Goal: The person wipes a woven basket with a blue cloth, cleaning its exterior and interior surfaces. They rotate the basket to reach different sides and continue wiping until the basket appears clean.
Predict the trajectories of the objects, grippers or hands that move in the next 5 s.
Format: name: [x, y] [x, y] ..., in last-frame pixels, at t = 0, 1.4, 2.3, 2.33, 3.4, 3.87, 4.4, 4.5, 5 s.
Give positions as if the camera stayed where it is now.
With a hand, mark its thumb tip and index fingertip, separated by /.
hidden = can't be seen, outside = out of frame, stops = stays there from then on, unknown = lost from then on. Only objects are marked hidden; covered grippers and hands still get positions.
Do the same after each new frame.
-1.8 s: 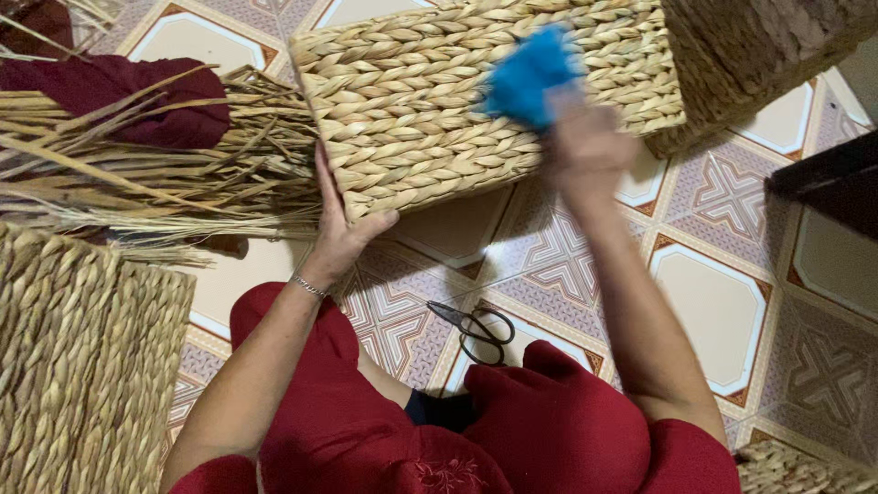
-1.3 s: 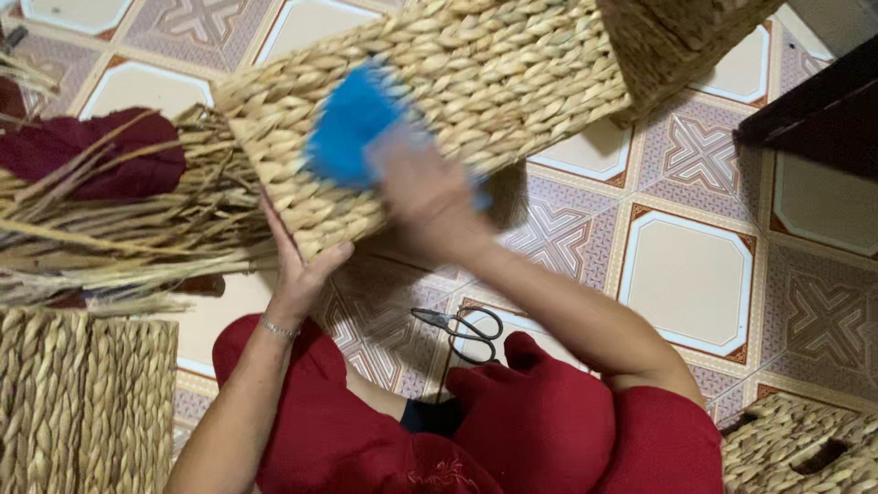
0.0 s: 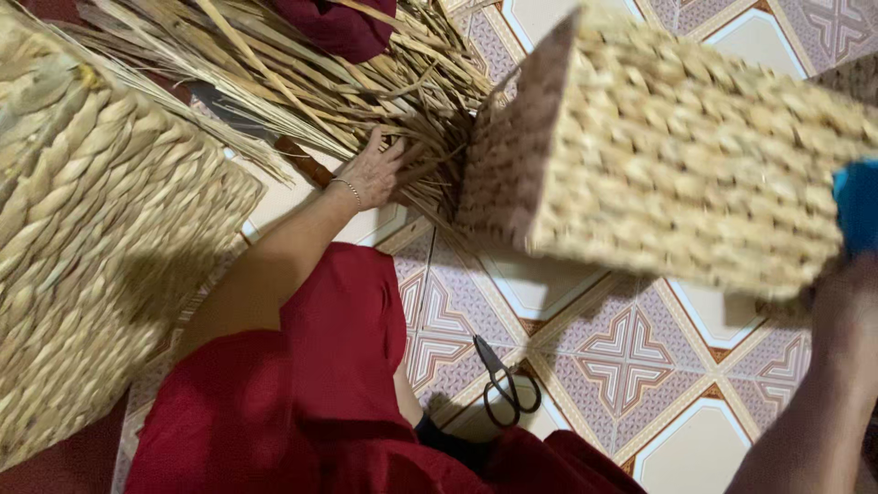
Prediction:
woven rectangular basket: [665, 165] [715, 152] [687, 228] [679, 226] [666, 210] [673, 157] [721, 216] [698, 221] [655, 202]
blue cloth: [859, 206] [863, 289] [531, 187] [529, 188] [755, 204] [651, 119] outside [875, 289] [714, 222]
bundle of dried reeds: [329, 89] outside stops
left hand: [389, 196]/[389, 178] [578, 2]/outside [509, 160]/[515, 112] [503, 157]/[515, 110] [513, 142]/[508, 96] [573, 95]/[551, 51] [566, 164]/[539, 94] [550, 170]/[532, 104] [525, 155]/[515, 89]
right hand: [864, 244]/[844, 244] [836, 297]/[853, 298] [551, 252]/[568, 215] [528, 255]/[540, 218] [718, 276]/[758, 246] [624, 199]/[656, 168] [802, 317]/[862, 309] [776, 311]/[839, 302] [688, 282]/[734, 268]

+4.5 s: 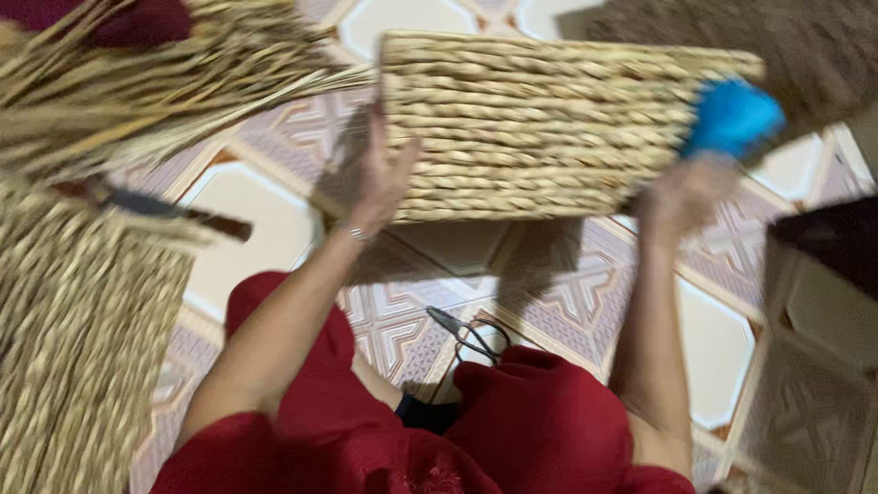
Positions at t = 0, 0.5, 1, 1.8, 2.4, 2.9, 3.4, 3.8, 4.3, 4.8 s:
woven rectangular basket: [556, 128] [517, 129] [512, 140] [525, 190] [525, 204] [544, 210] [561, 194] [564, 197] [557, 224] [551, 232]
blue cloth: [731, 121] [558, 119] [531, 115] [718, 249] [453, 270] [661, 261] [445, 252] [389, 206] [558, 102] [421, 88]
left hand: [420, 140]/[384, 97] [390, 136]/[358, 90] [385, 146]/[352, 100] [403, 283]/[385, 278] [418, 305]/[423, 285] [381, 246]/[382, 238] [415, 252]/[415, 229] [413, 246]/[415, 236] [402, 257]/[410, 256] [386, 258]/[403, 258]
right hand: [676, 177]/[713, 145] [573, 179]/[589, 146] [541, 185]/[546, 155] [696, 271]/[730, 262] [483, 321]/[467, 285] [641, 309]/[663, 272] [467, 300]/[452, 257] [445, 207]/[400, 198] [595, 123]/[585, 87] [462, 139]/[442, 100]

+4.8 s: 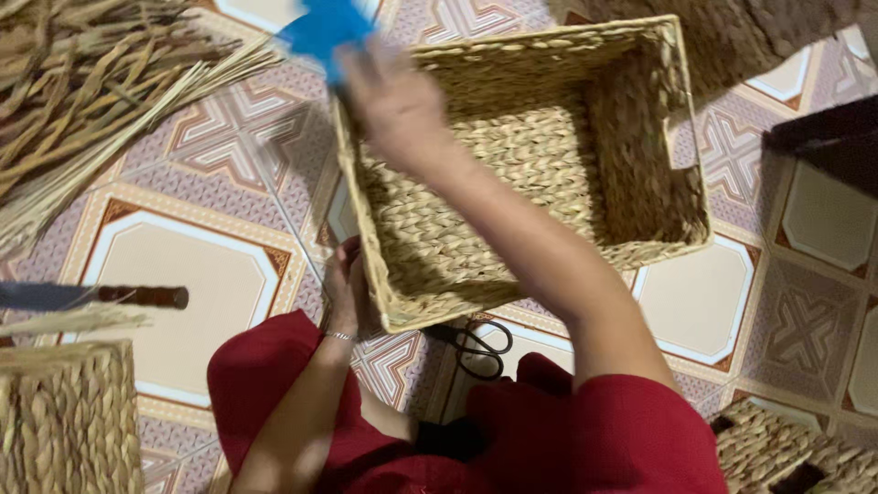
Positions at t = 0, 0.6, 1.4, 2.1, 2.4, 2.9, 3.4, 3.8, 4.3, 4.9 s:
woven rectangular basket: [521, 172] [484, 175] [474, 158] [479, 153] [485, 147] [477, 168] [463, 144] [466, 137] [499, 159] [513, 163]
blue cloth: [327, 30] [639, 58] [752, 188] [433, 268] [634, 203] [679, 170] [687, 162] [695, 182] [566, 83] [639, 68]
left hand: [345, 243]/[365, 234] [341, 244]/[353, 232] [321, 235]/[340, 219] [322, 224]/[344, 209] [340, 228]/[348, 215] [326, 134]/[298, 119] [300, 158]/[280, 84] [317, 197]/[272, 150] [345, 260]/[342, 247] [381, 263]/[338, 228]
right hand: [396, 86]/[358, 42] [658, 89]/[671, 51] [750, 206]/[749, 188] [481, 309]/[460, 275] [649, 256]/[651, 212] [677, 177]/[684, 165] [669, 175]/[677, 158] [690, 180]/[700, 164] [574, 143]/[586, 106] [652, 132]/[660, 92]

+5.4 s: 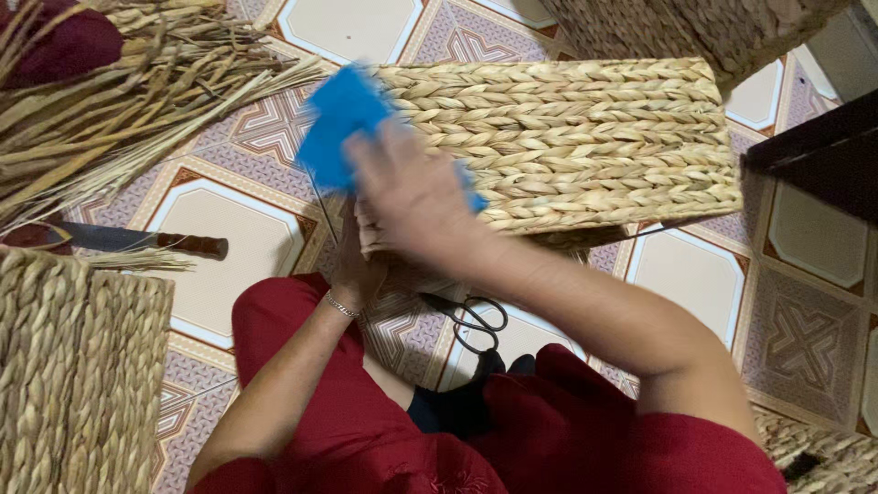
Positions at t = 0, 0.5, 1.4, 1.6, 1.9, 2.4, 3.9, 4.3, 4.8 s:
woven rectangular basket: [542, 158] [531, 160] [535, 134] [528, 136] [540, 134] [517, 160] [493, 160] [489, 160] [502, 158]
blue cloth: [348, 126] [686, 103] [585, 67] [709, 83] [436, 110] [632, 111] [750, 135] [485, 150] [595, 117]
left hand: [393, 235]/[371, 197] [412, 227]/[370, 182] [395, 212]/[363, 157] [399, 206]/[361, 154] [395, 213]/[357, 167] [391, 255]/[357, 188] [414, 276]/[359, 219] [407, 286]/[400, 260] [386, 236]/[347, 186]
right hand: [395, 188]/[377, 143] [679, 150]/[693, 122] [601, 114]/[608, 90] [679, 130]/[705, 110] [464, 168]/[459, 137] [635, 160]/[649, 140] [720, 153]/[719, 144] [482, 208]/[477, 173] [598, 163]/[599, 132]

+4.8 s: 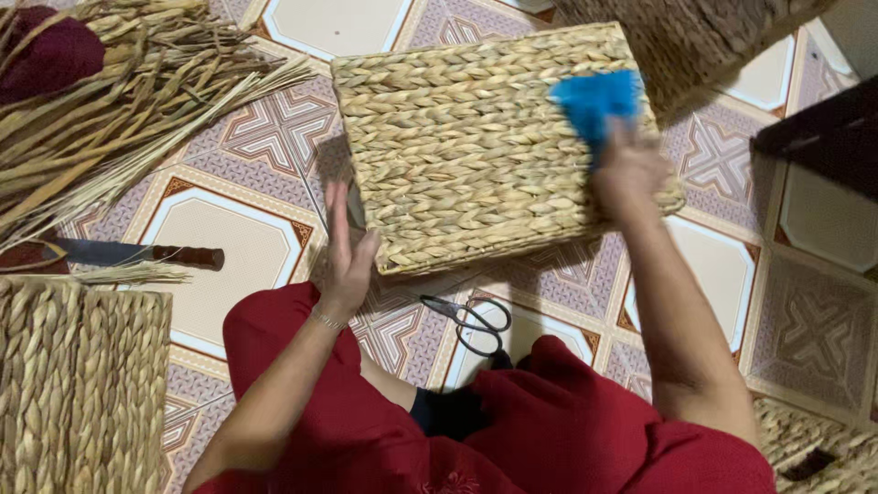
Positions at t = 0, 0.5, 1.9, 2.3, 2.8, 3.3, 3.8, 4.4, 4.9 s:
woven rectangular basket: [501, 151] [500, 153] [496, 150] [498, 154] [492, 159] [498, 154] [479, 163] [476, 165] [471, 157]
blue cloth: [598, 104] [336, 126] [608, 117] [423, 186] [623, 155] [403, 227] [636, 180] [604, 185] [654, 205]
left hand: [383, 236]/[341, 186] [402, 242]/[345, 191] [390, 220]/[350, 190] [342, 211]/[342, 189] [350, 209]/[345, 185] [351, 208]/[343, 182] [363, 217]/[340, 191] [359, 220]/[334, 192] [347, 207]/[319, 168]
right hand: [601, 152]/[603, 119] [373, 187]/[346, 153] [604, 168]/[604, 132] [463, 244]/[448, 214] [618, 199]/[625, 175] [439, 279]/[420, 247] [619, 232]/[642, 195] [617, 237]/[616, 203] [655, 211]/[650, 200]

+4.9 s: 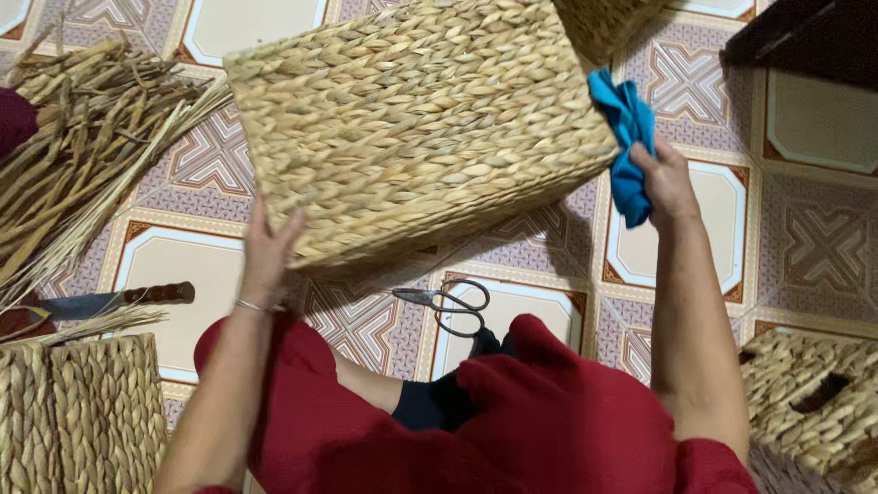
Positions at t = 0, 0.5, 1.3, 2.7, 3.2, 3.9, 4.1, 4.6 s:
woven rectangular basket: [418, 130] [326, 113] [114, 26] [128, 13] outside outside [61, 13] [115, 9]
blue cloth: [627, 140] [533, 168] [8, 16] outside outside outside outside outside
left hand: [300, 209]/[268, 176] [161, 167]/[145, 149] outside outside outside outside outside outside
right hand: [629, 146]/[623, 135] [545, 206]/[537, 186] [29, 33]/outside outside [13, 184]/outside [39, 40]/outside [13, 188]/outside outside

